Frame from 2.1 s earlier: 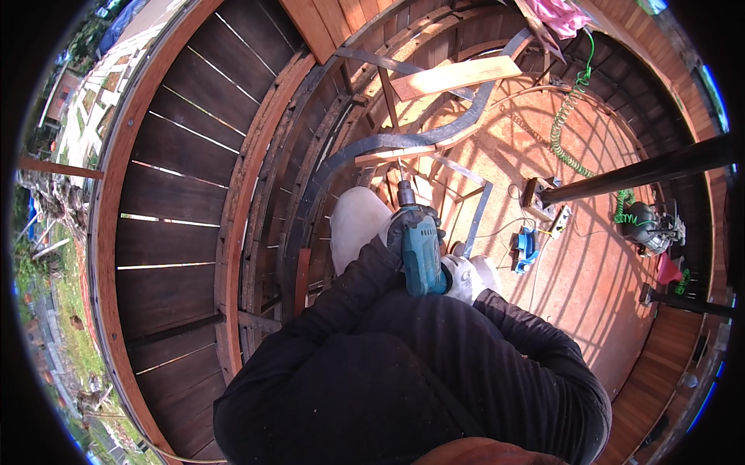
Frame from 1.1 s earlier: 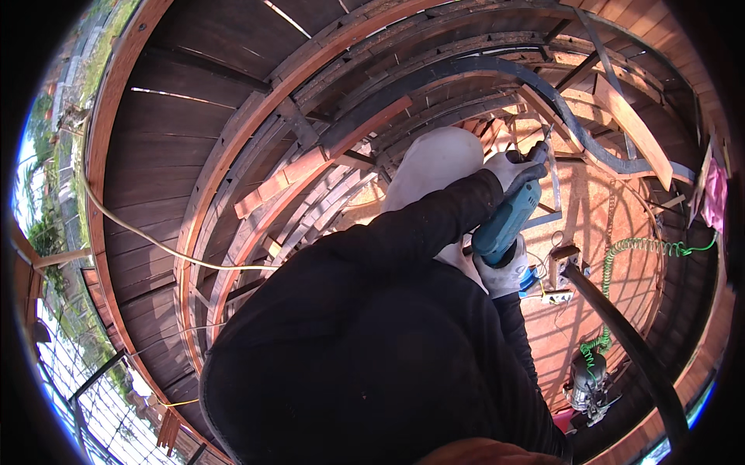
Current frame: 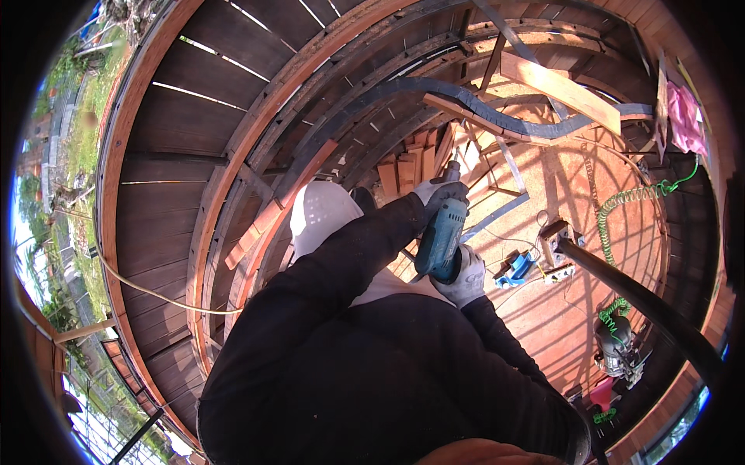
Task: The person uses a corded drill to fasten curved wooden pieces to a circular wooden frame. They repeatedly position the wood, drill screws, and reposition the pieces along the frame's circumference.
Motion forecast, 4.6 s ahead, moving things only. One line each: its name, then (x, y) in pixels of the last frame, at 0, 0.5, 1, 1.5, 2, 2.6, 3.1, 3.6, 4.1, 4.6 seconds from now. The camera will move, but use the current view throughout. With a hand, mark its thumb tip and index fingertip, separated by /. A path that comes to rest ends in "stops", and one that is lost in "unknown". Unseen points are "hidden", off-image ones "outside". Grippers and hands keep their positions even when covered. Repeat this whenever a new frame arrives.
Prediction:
teal corded drill: (443, 230) (436, 213) (428, 204) stops
left hand: (462, 186)/(464, 190) (465, 174)/(465, 179) (461, 168)/(458, 171) (457, 162)/(457, 166) (454, 170)/(455, 175) (458, 171)/(459, 178) (456, 170)/(456, 178) stops
right hand: (433, 274)/(457, 241) (419, 255)/(445, 229) (407, 248)/(436, 223) (404, 244)/(433, 221) (400, 244)/(427, 224) (408, 251)/(433, 229) stops

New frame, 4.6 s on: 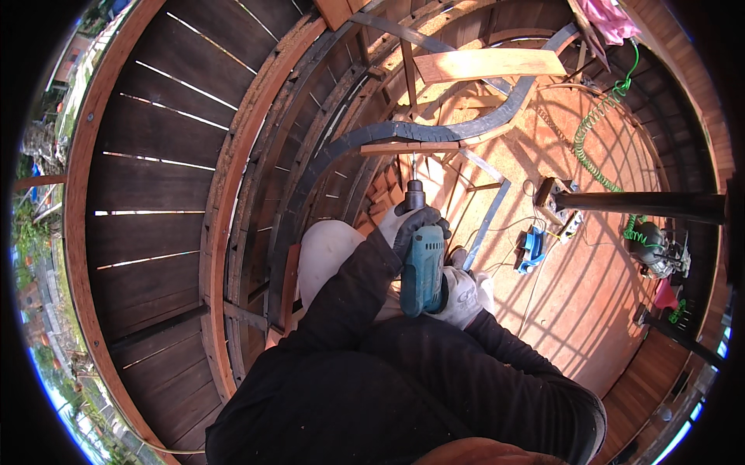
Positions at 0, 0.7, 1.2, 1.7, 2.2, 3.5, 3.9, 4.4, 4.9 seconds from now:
teal corded drill: (424, 259) (424, 263) (425, 258) (425, 255) (429, 253) (438, 278) (432, 257) (426, 253) (428, 247)
left hand: (431, 208)/(434, 220) (433, 216)/(436, 220) (431, 210)/(435, 218) (434, 206)/(437, 213) (440, 205)/(442, 208) (424, 234)/(437, 235) (433, 213)/(440, 220) (430, 212)/(437, 214) (427, 202)/(432, 206)
right hand: (421, 306)/(438, 279) (420, 309)/(438, 281) (420, 307)/(439, 278) (422, 305)/(438, 268) (424, 302)/(437, 258) (450, 319)/(458, 268) (433, 300)/(457, 253) (424, 293)/(447, 249) (425, 289)/(450, 243)

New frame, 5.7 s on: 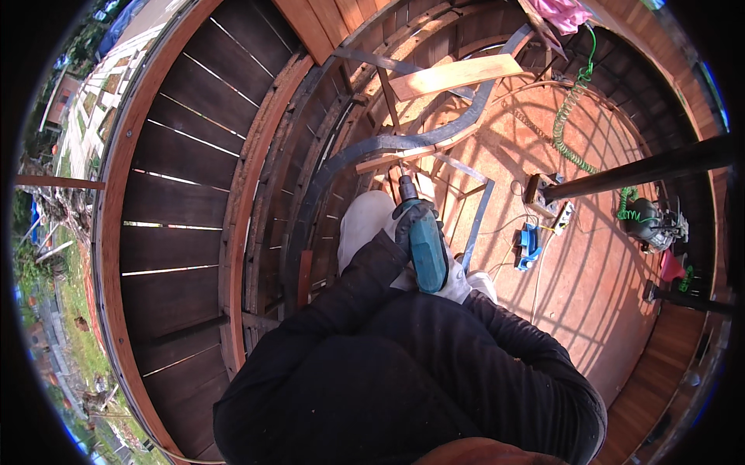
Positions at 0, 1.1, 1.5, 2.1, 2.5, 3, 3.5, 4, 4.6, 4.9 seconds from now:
right hand: (416, 279)/(431, 234) (427, 281)/(431, 254) (430, 282)/(435, 256) (431, 281)/(431, 266) (425, 279)/(431, 251) (424, 289)/(431, 256) (425, 283)/(432, 251) (432, 271)/(441, 247) unknown

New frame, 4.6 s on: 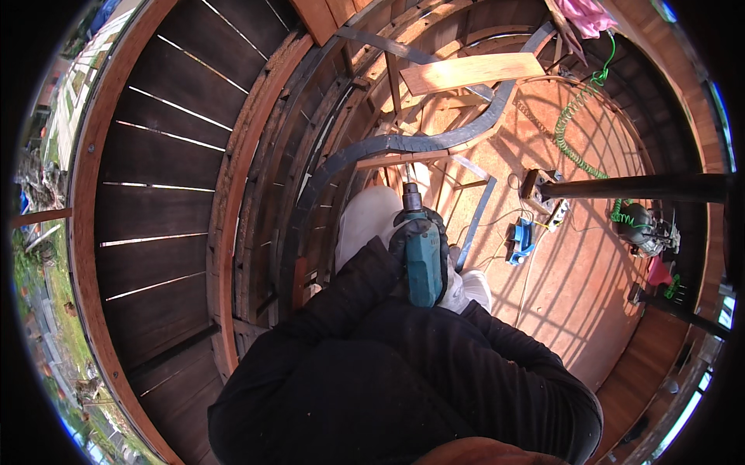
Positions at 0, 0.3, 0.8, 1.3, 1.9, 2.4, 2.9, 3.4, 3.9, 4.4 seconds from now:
teal corded drill: (421, 253) (423, 253) (425, 252) (426, 251) (426, 248) (423, 245) (425, 245) (427, 261) (464, 254) (526, 269)
left hand: (424, 225)/(436, 222) (425, 227)/(437, 223) (427, 225)/(441, 225) (426, 227)/(440, 225) (428, 226)/(440, 222) (425, 225)/(439, 221) (425, 225)/(440, 218) (429, 230)/(434, 225) (415, 167)/(424, 166) (386, 139)/(384, 134)

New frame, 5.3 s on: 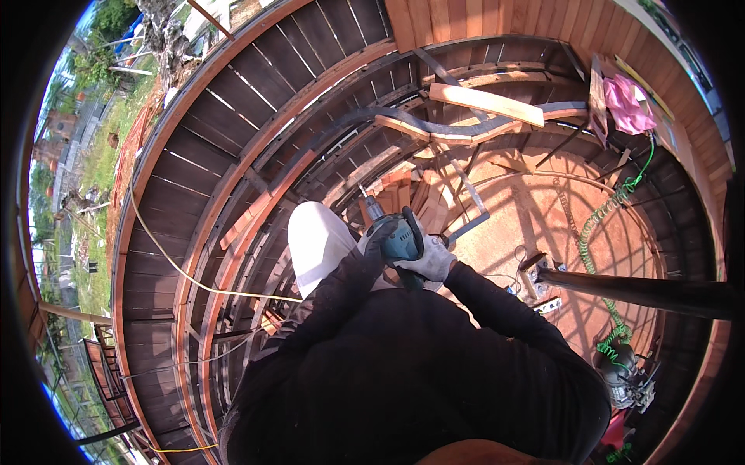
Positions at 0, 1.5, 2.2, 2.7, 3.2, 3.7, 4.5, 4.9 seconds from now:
teal corded drill: (395, 235) (431, 265) (288, 167) (396, 213) (436, 227) (450, 230) hidden hidden
left hand: (390, 225)/(403, 220) (418, 240)/(425, 242) (302, 158)/(282, 132) (407, 216)/(405, 200) (441, 241)/(434, 232) (465, 233)/(451, 229) (484, 214)/(470, 221) (499, 219)/(484, 227)
right hand: (398, 269)/(412, 214) (435, 294)/(442, 251) (478, 353)/(486, 353) (476, 330)/(475, 329) (511, 318)/(507, 317) (551, 280)/(549, 282) (623, 90)/(621, 89) (623, 97)/(622, 94)

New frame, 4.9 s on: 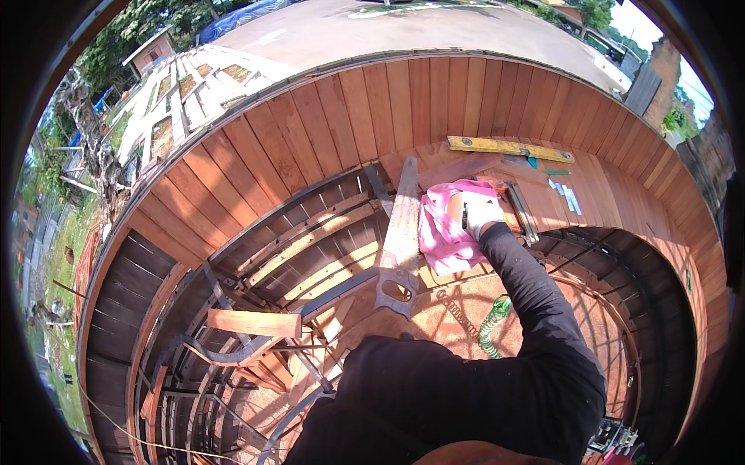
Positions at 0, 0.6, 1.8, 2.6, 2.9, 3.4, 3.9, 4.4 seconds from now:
teal corded drill: hidden (337, 404) (276, 446) (233, 463) (231, 461) (226, 453) (195, 431) (208, 406)
small dark screw: hidden hidden (245, 429) (218, 451) (215, 453) (209, 445) (162, 381) (193, 355)
left hand: (340, 385)/(332, 391) (352, 400)/(344, 406) (287, 452)/(277, 441) outside/(235, 461) outside/(232, 460) (233, 462)/(231, 452) (186, 423)/(190, 413) (202, 387)/(210, 386)
right hand: (464, 208)/(465, 199) (483, 208)/(482, 203) (241, 423)/(238, 421) (217, 443)/(211, 438) (217, 447)/(210, 443) (213, 442)/(202, 432) (224, 461)/(211, 433) (211, 430)/(219, 412)

